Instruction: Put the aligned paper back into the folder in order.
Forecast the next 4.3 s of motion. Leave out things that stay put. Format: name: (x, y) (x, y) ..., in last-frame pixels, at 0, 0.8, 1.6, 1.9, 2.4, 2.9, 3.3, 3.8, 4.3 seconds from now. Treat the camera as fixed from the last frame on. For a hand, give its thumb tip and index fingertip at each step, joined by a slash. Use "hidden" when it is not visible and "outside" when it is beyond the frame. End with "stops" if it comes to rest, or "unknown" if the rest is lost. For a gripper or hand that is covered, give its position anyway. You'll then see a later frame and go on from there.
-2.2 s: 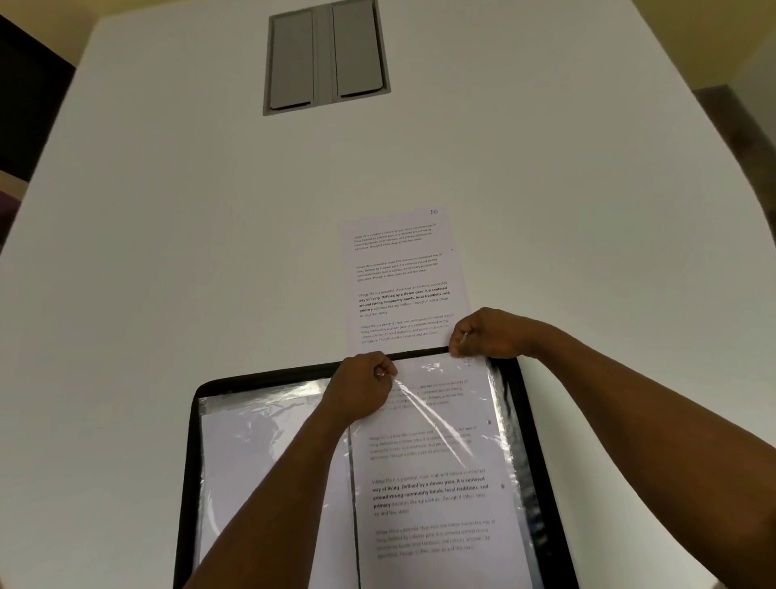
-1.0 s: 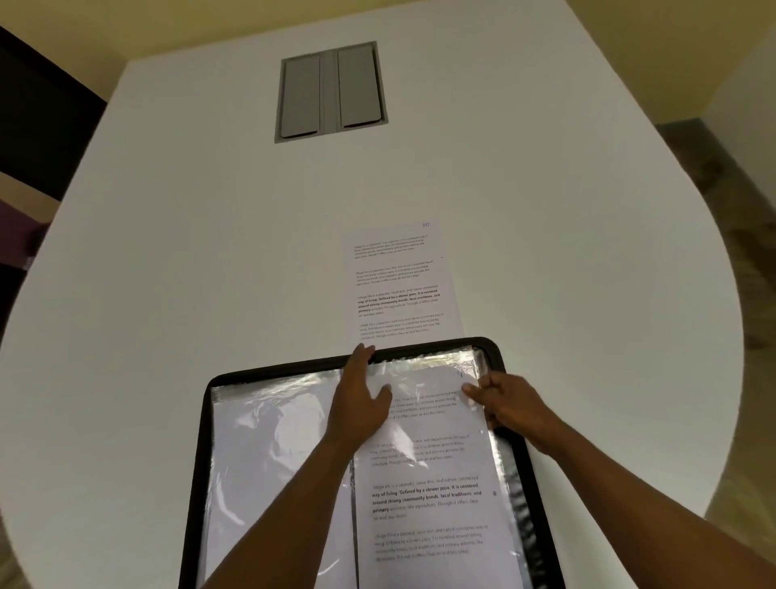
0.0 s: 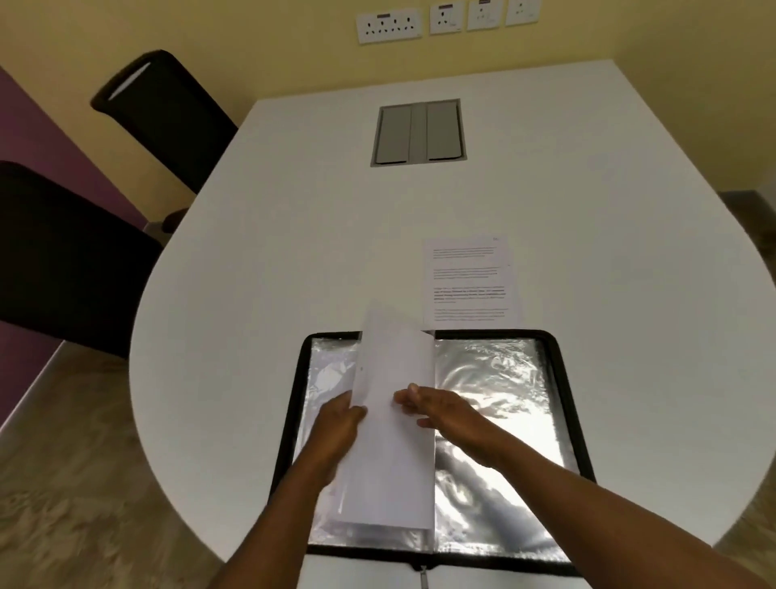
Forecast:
printed paper sheet numbered 9: (390, 425) (362, 443) (364, 421) stops
printed paper sheet numbered 10: (469, 284) (469, 284) (466, 281) (463, 278) (474, 239) (473, 281) (523, 345) (601, 347) (602, 312)
left hand: (360, 414)/(373, 393) (351, 428)/(333, 410) (444, 296)/(413, 287) (449, 300)/(417, 289) (435, 241)/(434, 243) (418, 282)/(421, 283) (434, 350)/(442, 353) (466, 377)/(464, 363) (473, 358)/(469, 350)
right hand: (409, 386)/(394, 398) (385, 458)/(385, 414) (491, 300)/(524, 290) (492, 296)/(518, 290) (511, 245)/(513, 255) (513, 272)/(515, 283) (567, 337)/(567, 338) (659, 346)/(659, 346) (654, 311)/(654, 312)

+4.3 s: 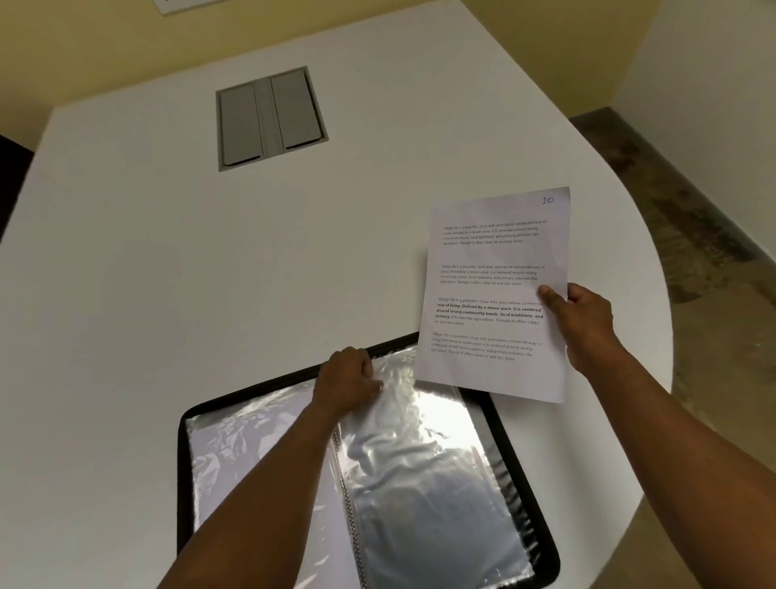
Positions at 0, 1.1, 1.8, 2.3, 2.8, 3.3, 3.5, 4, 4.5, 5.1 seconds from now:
printed paper sheet numbered 10: (495, 294) (452, 231) (399, 212) (368, 235) (386, 224) (397, 218) (390, 218) (379, 233) (376, 261) (383, 287)
left hand: (377, 384)/(369, 379) (385, 363)/(386, 363) (367, 367)/(371, 370) (369, 365)/(373, 367) (378, 370)/(374, 371) (378, 370)/(378, 370) (371, 363)/(371, 371) (386, 365)/(389, 367) (385, 359)/(380, 358) (381, 367)/(378, 360)
right hand: (541, 287)/(541, 286) (487, 247)/(489, 249) (425, 246)/(428, 239) (400, 265)/(403, 256) (415, 256)/(419, 247) (425, 252)/(428, 243) (418, 252)/(422, 243) (412, 260)/(416, 251) (412, 274)/(414, 266) (421, 289)/(418, 278)

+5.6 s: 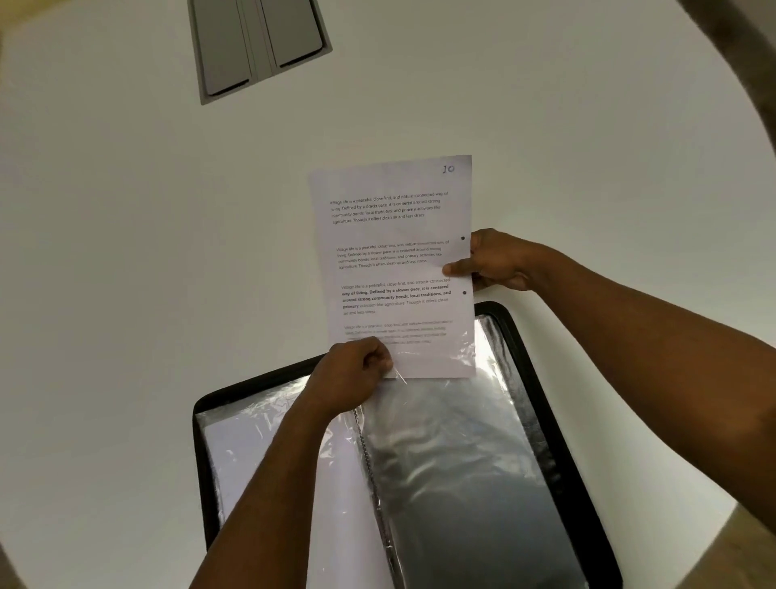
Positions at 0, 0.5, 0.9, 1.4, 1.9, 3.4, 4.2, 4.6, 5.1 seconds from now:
printed paper sheet numbered 10: (394, 268) (404, 269) (399, 285) (399, 298) (390, 309) (416, 356) (447, 453) (452, 463) (452, 470)
left hand: (385, 363)/(387, 368) (367, 365)/(369, 370) (384, 358)/(385, 361) (388, 353)/(389, 357) (416, 349)/(413, 353) (418, 347)/(416, 350) (393, 349)/(394, 355) stops
right hand: (445, 274)/(436, 259) (454, 271)/(444, 260) (443, 278)/(434, 269) (443, 289)/(435, 282) (430, 291)/(425, 289) (432, 282)/(434, 282) (450, 333)/(444, 335) (455, 334)/(455, 342) (420, 348)/(437, 344)

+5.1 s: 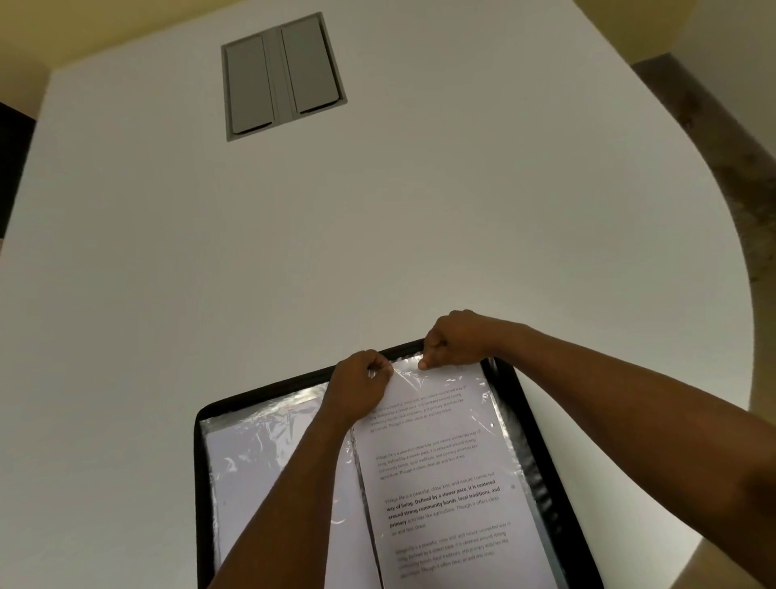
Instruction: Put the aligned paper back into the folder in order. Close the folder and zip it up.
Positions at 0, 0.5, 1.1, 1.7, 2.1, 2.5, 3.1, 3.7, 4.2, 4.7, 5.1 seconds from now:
black zip portfolio folder: (370, 486) (370, 486) (370, 486) (370, 486) (370, 486) (370, 486) (370, 486) (370, 486) (370, 486) (371, 493) (367, 470)
printed paper sheet numbered 9: (287, 505) (287, 505) (287, 505) (287, 505) (287, 505) (302, 518) (299, 545) hidden hidden hidden hidden
left hand: (388, 365)/(389, 368) (389, 366)/(391, 371) (372, 396)/(365, 374) (308, 548)/(274, 524) (278, 563)/(219, 572) (254, 568)/(229, 570) (249, 574)/(253, 549) outside/(391, 533) (272, 572)/(243, 538) (243, 580)/(224, 571) (247, 553)/(214, 534)
right hand: (416, 362)/(433, 361) (421, 370)/(457, 364) (475, 349)/(476, 336) (462, 506)/(462, 457) (453, 512)/(447, 464) outside/(381, 558) outside/(322, 555) (468, 520)/(476, 496) (511, 497)/(522, 463) (498, 502)/(523, 450) (487, 473)/(511, 425)

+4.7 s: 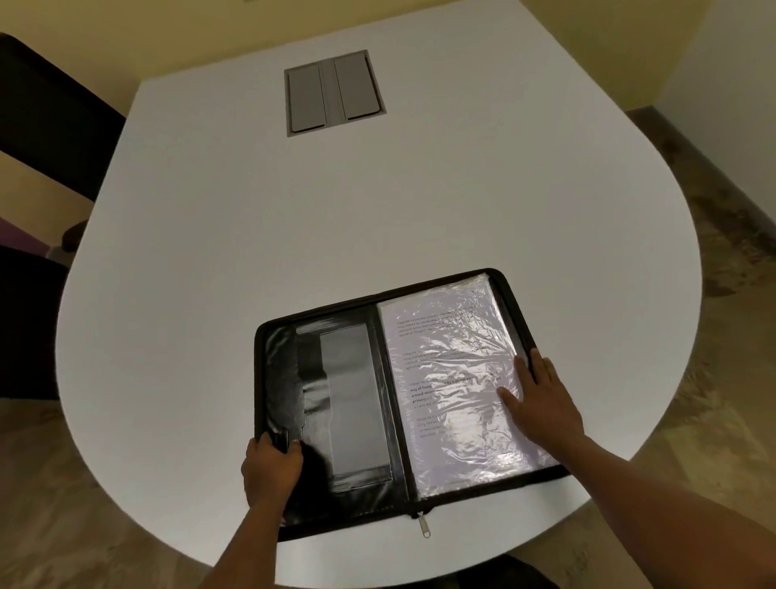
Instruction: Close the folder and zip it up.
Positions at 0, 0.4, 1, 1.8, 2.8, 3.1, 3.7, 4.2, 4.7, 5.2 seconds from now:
black zip portfolio folder: (395, 401) (392, 384) (385, 353) (430, 328) (472, 323) stops
left hand: (293, 445)/(275, 443) (296, 428)/(268, 416) (269, 375)/(258, 380) (359, 295)/(361, 278) (452, 371)/(428, 331) (456, 374)/(431, 335) (455, 375)/(430, 336) (430, 403)/(427, 395) (417, 451)/(416, 445) (415, 451)/(410, 459)
right hand: (502, 387)/(521, 354) (493, 368)/(513, 336) (481, 337)/(498, 310) (386, 310)/(379, 281) (541, 327)/(555, 297) (531, 342)/(547, 312) (533, 346)/(542, 320) (476, 408)/(485, 414) (421, 466)/(430, 454) (435, 451)/(439, 459)

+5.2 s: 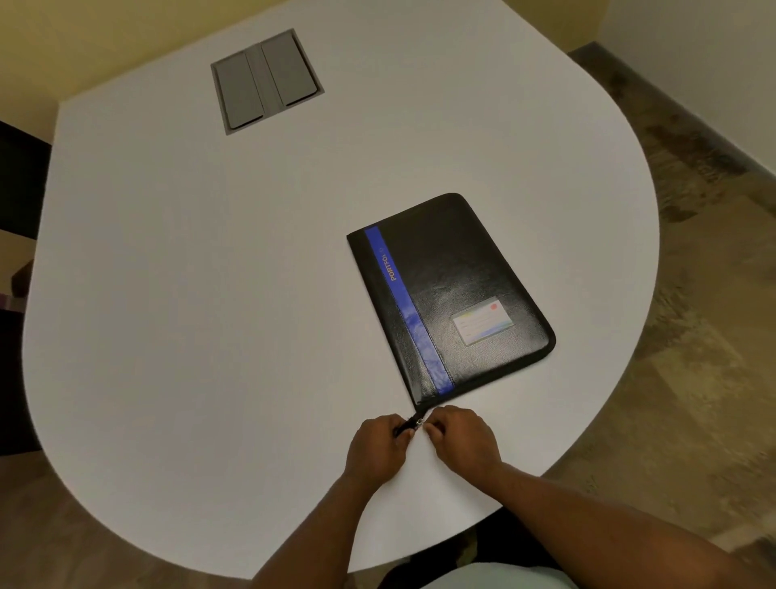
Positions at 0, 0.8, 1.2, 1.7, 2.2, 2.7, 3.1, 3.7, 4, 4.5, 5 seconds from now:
left hand: (409, 425)/(405, 433) (401, 415)/(399, 419) (436, 368)/(401, 337) (462, 351)/(416, 294) (464, 360)/(416, 295) (465, 360)/(416, 292) (464, 358)/(414, 292) (464, 354)/(414, 289) stops
right hand: (427, 422)/(433, 429) (520, 375)/(524, 387) (540, 366)/(545, 380) (556, 342)/(562, 351) (546, 302)/(558, 309) (518, 263)/(528, 268) (495, 232)/(504, 237) (468, 198)/(475, 200) (461, 189)/(464, 191) (425, 193)/(430, 190) (387, 206)/(393, 206)

